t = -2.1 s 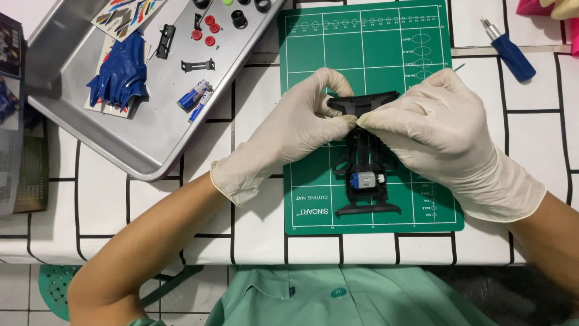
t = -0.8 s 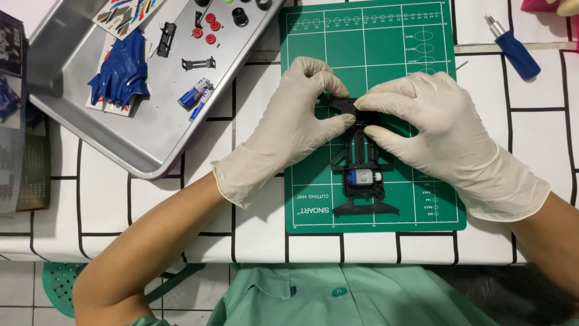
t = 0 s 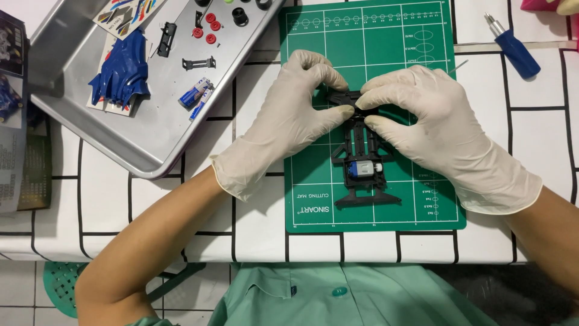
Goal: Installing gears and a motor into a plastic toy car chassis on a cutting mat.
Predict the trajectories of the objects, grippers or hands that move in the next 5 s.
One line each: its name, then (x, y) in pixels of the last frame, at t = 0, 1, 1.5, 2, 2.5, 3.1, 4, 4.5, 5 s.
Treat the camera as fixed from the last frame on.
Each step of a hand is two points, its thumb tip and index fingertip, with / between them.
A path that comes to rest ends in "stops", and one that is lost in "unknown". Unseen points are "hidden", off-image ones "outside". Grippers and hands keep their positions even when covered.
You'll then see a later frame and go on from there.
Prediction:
black plastic gear cover: (166, 40) (166, 40) (168, 35) (168, 32) (223, 46) (358, 83) (385, 108) (366, 105) (362, 105)
left hand: (348, 112)/(342, 92) (345, 98)/(344, 80) (182, 3)/(181, 9) (159, 43)/(162, 41) (191, 1)/outside (348, 106)/(337, 80) (378, 128)/(367, 89) (361, 125)/(361, 95) (352, 128)/(351, 106)
right hand: (364, 116)/(362, 105) (367, 116)/(361, 106) (419, 78)/(403, 73) (434, 61)/(427, 58) (430, 65)/(425, 67) (387, 116)/(392, 90) (381, 125)/(386, 96) (384, 107)/(373, 104) (380, 107)/(373, 112)

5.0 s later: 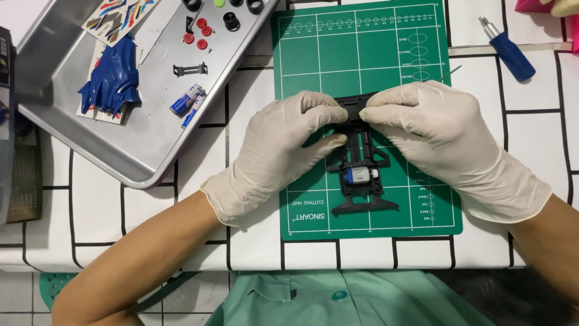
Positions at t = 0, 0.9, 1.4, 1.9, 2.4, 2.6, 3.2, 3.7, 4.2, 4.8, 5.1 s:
black toy car chassis with motor: (359, 156) (358, 154) (355, 126) (361, 86) (363, 67) (362, 66) (361, 69) (362, 69) (359, 70) (360, 76) (362, 74)
black plastic gear cover: (354, 112) (351, 110) (351, 83) (355, 44) (356, 26) (356, 25) (354, 29) stops
left hand: (345, 134)/(343, 113) (337, 128)/(341, 114) (347, 113)/(344, 80) (357, 84)/(345, 37) (374, 78)/(345, 17) (375, 78)/(345, 20) (376, 76)/(344, 24) (374, 76)/(344, 26) (370, 76)/(342, 24) (352, 69)/(345, 30) (353, 71)/(346, 31)
right hand: (372, 113)/(366, 118) (369, 121)/(361, 113) (367, 86)/(360, 85) (371, 50)/(364, 46) (373, 30)/(367, 26) (372, 30)/(366, 25) (387, 36)/(364, 27) (394, 40)/(363, 26) (393, 43)/(365, 27) (361, 52)/(363, 24) (369, 44)/(362, 25)

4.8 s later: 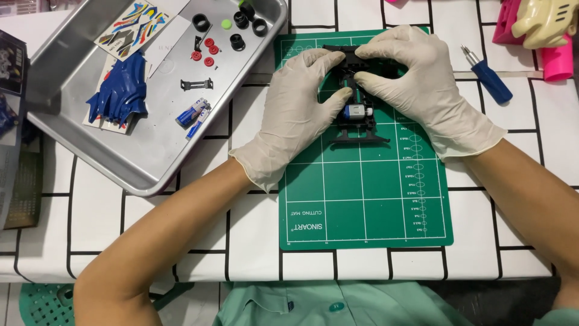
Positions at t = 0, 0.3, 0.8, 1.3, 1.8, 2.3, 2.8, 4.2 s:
left hand: (349, 90)/(343, 55) (350, 91)/(344, 56) (348, 89)/(343, 55) (344, 89)/(340, 55) (343, 88)/(339, 54) (253, 25)/(263, 13) (219, 46)/(226, 35) (338, 96)/(347, 83)
right hand: (357, 75)/(359, 51) (364, 68)/(358, 51) (387, 45)/(378, 33) (380, 71)/(379, 43) (392, 59)/(384, 49) (400, 56)/(384, 49) (400, 55)/(385, 50) (418, 75)/(410, 68)

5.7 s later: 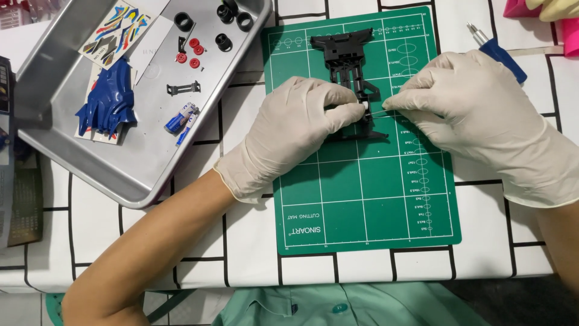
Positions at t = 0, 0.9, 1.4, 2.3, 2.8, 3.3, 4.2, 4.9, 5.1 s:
black toy car chassis with motor: (351, 83) (351, 83) (351, 83) (351, 83) (351, 83) (350, 86) (336, 81) (328, 89) (327, 88)
black plastic gear cover: (344, 49) (344, 49) (344, 49) (344, 49) (344, 49) (343, 51) (336, 28) (324, 38) (325, 36)
small green gear: hidden hidden hidden hidden hidden (367, 109) hidden (343, 131) (342, 133)
thin metal axle rod: (380, 112) (381, 112) (380, 112) (381, 111) (382, 110) (377, 113) (361, 119) (359, 133) (359, 134)
left hand: (345, 113)/(362, 104) (353, 106)/(369, 106) (352, 101)/(370, 103) (354, 105)/(373, 105) (360, 98)/(356, 111) (356, 109)/(319, 44) (355, 119)/(339, 74) (341, 140)/(332, 82) (341, 138)/(331, 82)
right hand: (402, 109)/(387, 105) (400, 109)/(387, 105) (397, 110)/(389, 105) (399, 110)/(389, 106) (404, 111)/(389, 105) (399, 110)/(388, 105) (384, 108)/(374, 108) (400, 123)/(372, 121) (405, 127)/(371, 124)

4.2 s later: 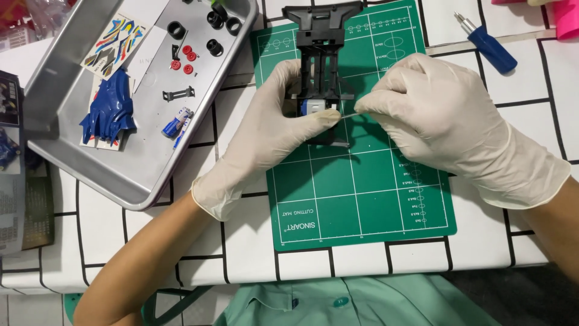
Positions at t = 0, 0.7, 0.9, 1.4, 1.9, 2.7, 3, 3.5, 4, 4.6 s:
black toy car chassis with motor: (321, 79) (312, 87) (311, 86) (308, 84) (310, 83) (318, 87) (322, 88) stops
black plastic gear cover: (320, 27) (305, 38) (304, 36) (301, 33) (303, 33) (315, 49) (321, 48) (318, 42) (324, 43) (324, 44)
thin metal axle rod: (349, 115) (347, 128) (347, 129) (349, 131) (348, 129) (348, 132) (349, 135) (346, 135) stops
left hand: (339, 114)/(323, 72) (325, 135)/(317, 80) (324, 134)/(315, 80) (325, 136)/(314, 79) (324, 137)/(311, 77) (333, 139)/(309, 89) (333, 141)/(310, 86) (327, 138)/(313, 73) (330, 139)/(309, 79) (329, 139)/(314, 81)
right hand: (371, 102)/(362, 103) (387, 117)/(359, 116) (391, 120)/(358, 119) (373, 126)/(361, 122) (367, 126)/(357, 121) (363, 133)/(354, 126) (366, 134)/(356, 128) (361, 136)/(354, 128) (357, 139)/(350, 130) (362, 130)/(352, 128)

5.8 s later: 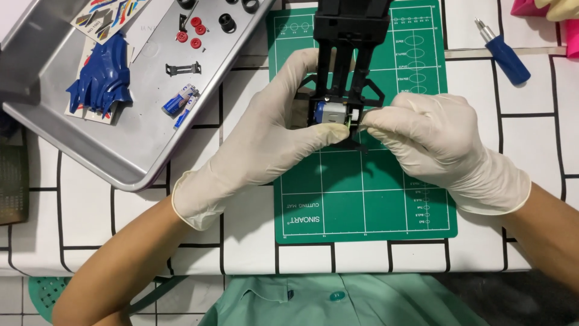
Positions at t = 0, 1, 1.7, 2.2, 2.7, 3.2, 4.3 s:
black plastic gear cover: (351, 18) (352, 28) (338, 7) (349, 15) (351, 31) (347, 30) (336, 33)
left hand: (345, 127)/(344, 66) (348, 134)/(342, 85) (346, 124)/(348, 64) (339, 135)/(346, 65) (346, 136)/(341, 78) (352, 138)/(344, 86) (357, 141)/(342, 75)
right hand: (372, 125)/(363, 116) (369, 128)/(360, 124) (371, 120)/(366, 113) (372, 126)/(366, 119) (367, 133)/(366, 129) (371, 136)/(369, 131) (372, 127)/(376, 123)

